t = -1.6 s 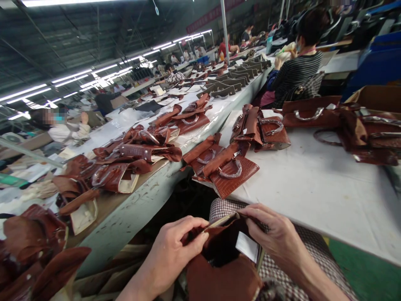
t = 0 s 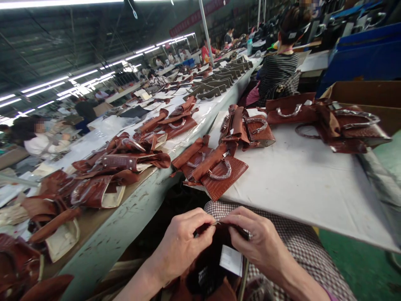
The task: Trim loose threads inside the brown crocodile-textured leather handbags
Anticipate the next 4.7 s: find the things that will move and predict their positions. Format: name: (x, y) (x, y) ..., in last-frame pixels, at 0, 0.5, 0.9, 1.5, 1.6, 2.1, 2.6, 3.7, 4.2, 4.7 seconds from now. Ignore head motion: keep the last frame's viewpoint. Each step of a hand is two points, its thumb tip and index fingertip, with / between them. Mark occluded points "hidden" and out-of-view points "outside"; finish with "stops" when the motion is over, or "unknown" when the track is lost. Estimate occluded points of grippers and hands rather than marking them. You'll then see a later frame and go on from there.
brown crocodile-textured leather handbag: (212, 268) (210, 271) (208, 271) (211, 291) (209, 293) (203, 275) (202, 277) (200, 291) (197, 289) (190, 275)
left hand: (213, 226)/(219, 231) (216, 232)/(221, 232) (213, 220)/(213, 228) (194, 265)/(185, 259) (196, 276)/(187, 269) (184, 253)/(182, 263) (199, 243)/(199, 245) (194, 243)/(193, 259) (194, 235)/(193, 251) (189, 230)/(202, 216)
right hand: (235, 230)/(217, 225) (232, 231)/(214, 227) (231, 230)/(215, 227) (230, 228)/(220, 226) (230, 228)/(219, 226) (224, 224)/(210, 218) (210, 232)/(205, 229) (205, 235)/(198, 238) (208, 237)/(201, 223) (212, 294)/(214, 300)

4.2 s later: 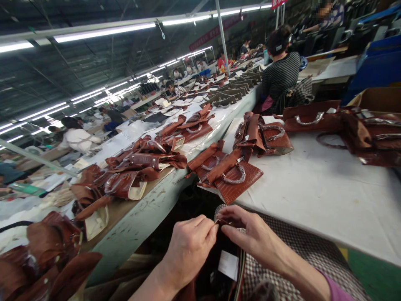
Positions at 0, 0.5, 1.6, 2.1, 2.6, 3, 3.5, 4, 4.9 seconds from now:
brown crocodile-textured leather handbag: (216, 272) (210, 259) (219, 256) (217, 262) (218, 262) (219, 263) (208, 267) (226, 274) (226, 249)
left hand: (213, 225)/(212, 240) (208, 221)/(219, 210) (219, 222)/(219, 227) (217, 228)/(218, 228) (215, 228)/(219, 227) (215, 226)/(218, 231) (210, 224)/(224, 219) (211, 219)/(214, 230) (210, 208)/(209, 211)
right hand: (225, 229)/(219, 216) (230, 277)/(231, 284) (250, 262)/(237, 256) (223, 235)/(217, 222) (222, 228)/(216, 226) (221, 226)/(215, 224) outside/(214, 299) unknown

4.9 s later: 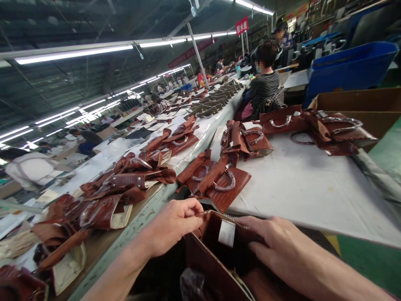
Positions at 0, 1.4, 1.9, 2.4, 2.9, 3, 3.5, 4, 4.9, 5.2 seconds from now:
brown crocodile-textured leather handbag: (222, 263) (236, 299) (237, 294) (237, 295) (233, 295) (231, 296) (224, 295) (224, 288) stops
left hand: (202, 222)/(202, 225) (220, 239)/(220, 245) (223, 243)/(221, 249) (221, 238)/(221, 245) (219, 247)/(220, 244) (216, 252)/(217, 237) (208, 247)/(208, 250) (208, 240)/(212, 246) (210, 236)/(211, 237) (216, 248)/(215, 237)
right hand: (258, 245)/(233, 229) (258, 271)/(243, 252) (256, 258)/(243, 253) (259, 265)/(241, 258) (237, 256)/(238, 271) (235, 254)/(240, 276) (238, 258)/(234, 274) (236, 254)/(234, 267) (239, 251)/(240, 269) (237, 253)/(238, 270)

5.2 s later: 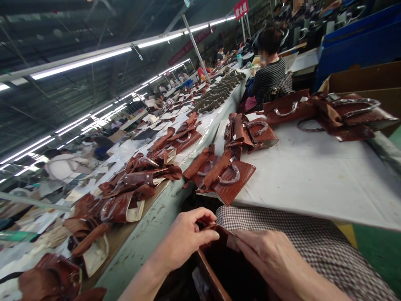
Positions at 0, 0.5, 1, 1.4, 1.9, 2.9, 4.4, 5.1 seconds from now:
brown crocodile-textured leather handbag: (228, 269) (229, 285) outside outside outside outside hidden hidden
left hand: (218, 235)/(217, 226) (214, 254)/(212, 247) (212, 262)/(208, 260) (202, 268)/(206, 255) (197, 261)/(197, 267) (184, 289)/(190, 247) (174, 223)/(174, 217) unknown
right hand: (238, 240)/(240, 256) (237, 254)/(236, 268) (214, 259)/(223, 275) (226, 268)/(228, 288) (224, 273)/(225, 290) (234, 289)/(220, 276) unknown

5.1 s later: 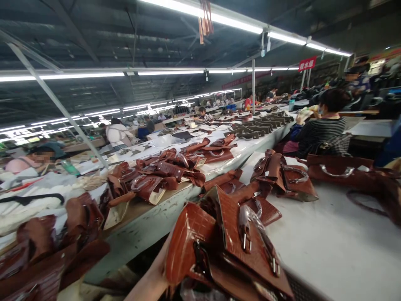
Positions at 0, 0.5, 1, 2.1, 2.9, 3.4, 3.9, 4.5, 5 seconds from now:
brown crocodile-textured leather handbag: hidden (266, 293) (257, 296) (243, 282) (242, 280) (242, 275) (242, 275) (237, 279) (238, 281)

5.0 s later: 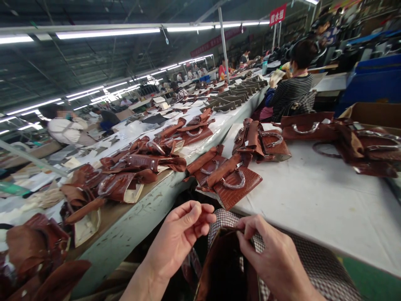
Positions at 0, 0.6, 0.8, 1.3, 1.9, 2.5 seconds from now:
brown crocodile-textured leather handbag: (224, 269) (225, 270) (226, 270) (231, 271) (232, 270) (231, 268)
left hand: (202, 206)/(205, 210) (216, 232)/(218, 241) (215, 232)/(218, 239) (214, 248)/(225, 241) (222, 235)/(222, 246) (223, 233)/(220, 246)

